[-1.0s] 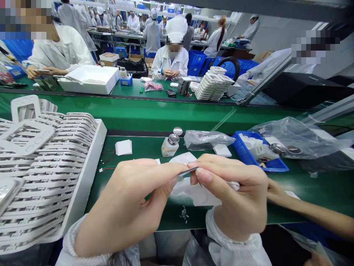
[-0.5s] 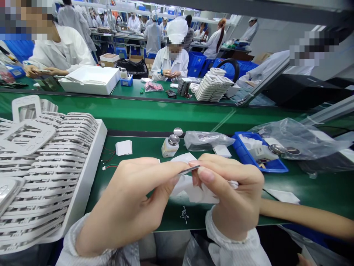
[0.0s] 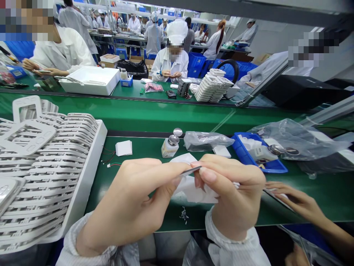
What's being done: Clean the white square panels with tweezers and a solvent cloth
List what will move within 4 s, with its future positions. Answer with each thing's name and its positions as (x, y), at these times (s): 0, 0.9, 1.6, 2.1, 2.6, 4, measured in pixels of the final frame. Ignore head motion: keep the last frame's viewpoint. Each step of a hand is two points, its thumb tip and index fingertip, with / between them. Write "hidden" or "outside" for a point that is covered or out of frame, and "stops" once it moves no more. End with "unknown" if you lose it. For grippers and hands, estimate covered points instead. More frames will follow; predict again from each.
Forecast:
white square panel with clear film: (185, 172) (180, 159) (176, 148) (181, 153) (174, 161) (168, 197)
white cleaning cloth: (202, 192) (202, 183) (204, 184) (197, 180) (200, 175) (224, 192)
left hand: (177, 178)/(206, 172) (164, 162)/(184, 158) (168, 156)/(181, 148) (165, 159)/(185, 155) (173, 164)/(189, 154) (177, 190)/(187, 183)
right hand: (199, 169)/(192, 186) (189, 158)/(187, 155) (193, 150)/(204, 169) (196, 153)/(211, 172) (198, 152)/(195, 158) (199, 181)/(201, 197)

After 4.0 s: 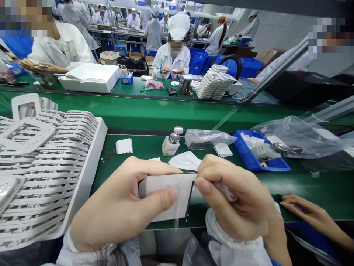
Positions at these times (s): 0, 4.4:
white square panel with clear film: (168, 197) (112, 139)
white cleaning cloth: (227, 192) (217, 219)
left hand: (177, 189)/(187, 182) (119, 138)/(119, 118)
right hand: (200, 180)/(202, 197) (222, 209)/(223, 195)

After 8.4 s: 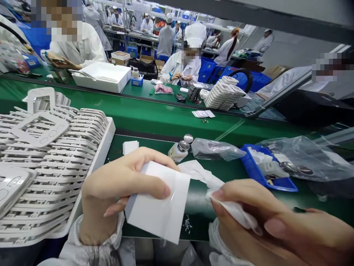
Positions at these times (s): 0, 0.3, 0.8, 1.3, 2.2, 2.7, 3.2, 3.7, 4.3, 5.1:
white square panel with clear film: (159, 202) (170, 190) (169, 188) (168, 186) (169, 188) (169, 188) (170, 184) (169, 184) (168, 181) (167, 178)
white cleaning cloth: (232, 209) (223, 186) (210, 186) (208, 186) (216, 175) (218, 176) (219, 180) (209, 177) (204, 167) (202, 171)
left hand: (174, 190)/(175, 181) (181, 181)/(181, 170) (179, 182)/(175, 167) (177, 179)/(174, 165) (179, 182)/(174, 167) (178, 181)/(176, 165) (178, 179)/(179, 168) (177, 176)/(181, 167) (178, 174)/(183, 171) (177, 173)/(181, 167)
right hand: (218, 208)/(253, 224) (211, 186)/(239, 199) (197, 181)/(223, 196) (194, 186)/(218, 196) (201, 176)/(227, 183) (205, 171)/(231, 177) (198, 175)/(224, 179) (194, 172)/(219, 177) (192, 167)/(214, 170) (189, 168)/(210, 172)

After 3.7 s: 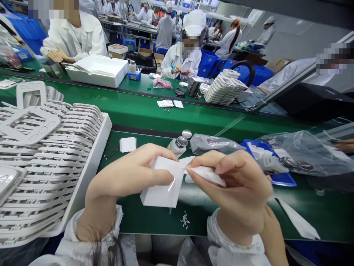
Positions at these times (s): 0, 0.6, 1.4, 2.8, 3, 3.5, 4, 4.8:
white cleaning cloth: (206, 175) (200, 164) (198, 168) (212, 173) (207, 174) (220, 170) (206, 174) (211, 176)
left hand: (172, 174)/(176, 164) (173, 172)/(178, 168) (172, 171)/(177, 165) (172, 174)/(172, 161) (173, 175)/(175, 162) (178, 180)/(175, 163) (176, 174)/(177, 162) (178, 175)/(179, 162)
right hand: (190, 169)/(215, 175) (188, 164)/(211, 167) (185, 165)/(207, 169) (198, 170)/(223, 178) (191, 173)/(214, 181) (206, 162)/(236, 172) (190, 173)/(215, 182) (196, 170)/(225, 184)

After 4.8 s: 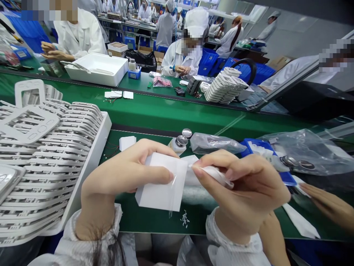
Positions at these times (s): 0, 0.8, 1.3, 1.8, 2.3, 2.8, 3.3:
white square panel with clear film: (163, 182) (162, 169) (160, 165) (163, 182) (169, 199) (175, 200) (177, 222)
white cleaning cloth: (210, 176) (200, 181) (200, 183) (220, 185) (220, 187) (220, 172) (230, 190)
left hand: (177, 174)/(178, 161) (175, 162)/(175, 155) (172, 158)/(174, 154) (178, 174)/(178, 160) (182, 191)/(189, 181) (188, 192)/(184, 173) (195, 218)/(196, 202)
right hand: (195, 170)/(225, 184) (188, 181)/(216, 194) (188, 184)/(216, 203) (211, 176)/(241, 193) (203, 183)/(229, 192) (214, 154)/(222, 153) (220, 175)/(227, 170)

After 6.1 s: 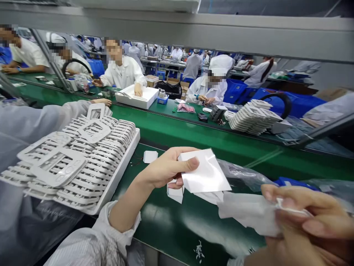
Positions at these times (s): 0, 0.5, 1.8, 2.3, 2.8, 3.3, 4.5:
white square panel with clear film: (204, 171) (211, 213) (152, 159) (154, 159) (154, 160) (152, 160) (155, 160)
white cleaning cloth: (260, 212) (259, 249) (286, 246) (296, 248) (293, 249) (304, 254) (342, 264)
small stack of white square panels: (150, 157) (150, 157) (151, 163) (154, 161) (154, 162) (152, 163) (155, 163)
left hand: (207, 162)/(211, 161) (242, 219)/(223, 202) (157, 157)/(157, 151) (158, 160)/(158, 154) (160, 162)/(160, 156) (159, 155)/(156, 150) (161, 160)/(158, 152)
right hand: (271, 203)/(298, 218) (228, 211)/(225, 195) (272, 195)/(260, 185) (274, 197)/(264, 189) (271, 200)/(259, 192) (282, 201)/(270, 193) (324, 208)/(313, 197)

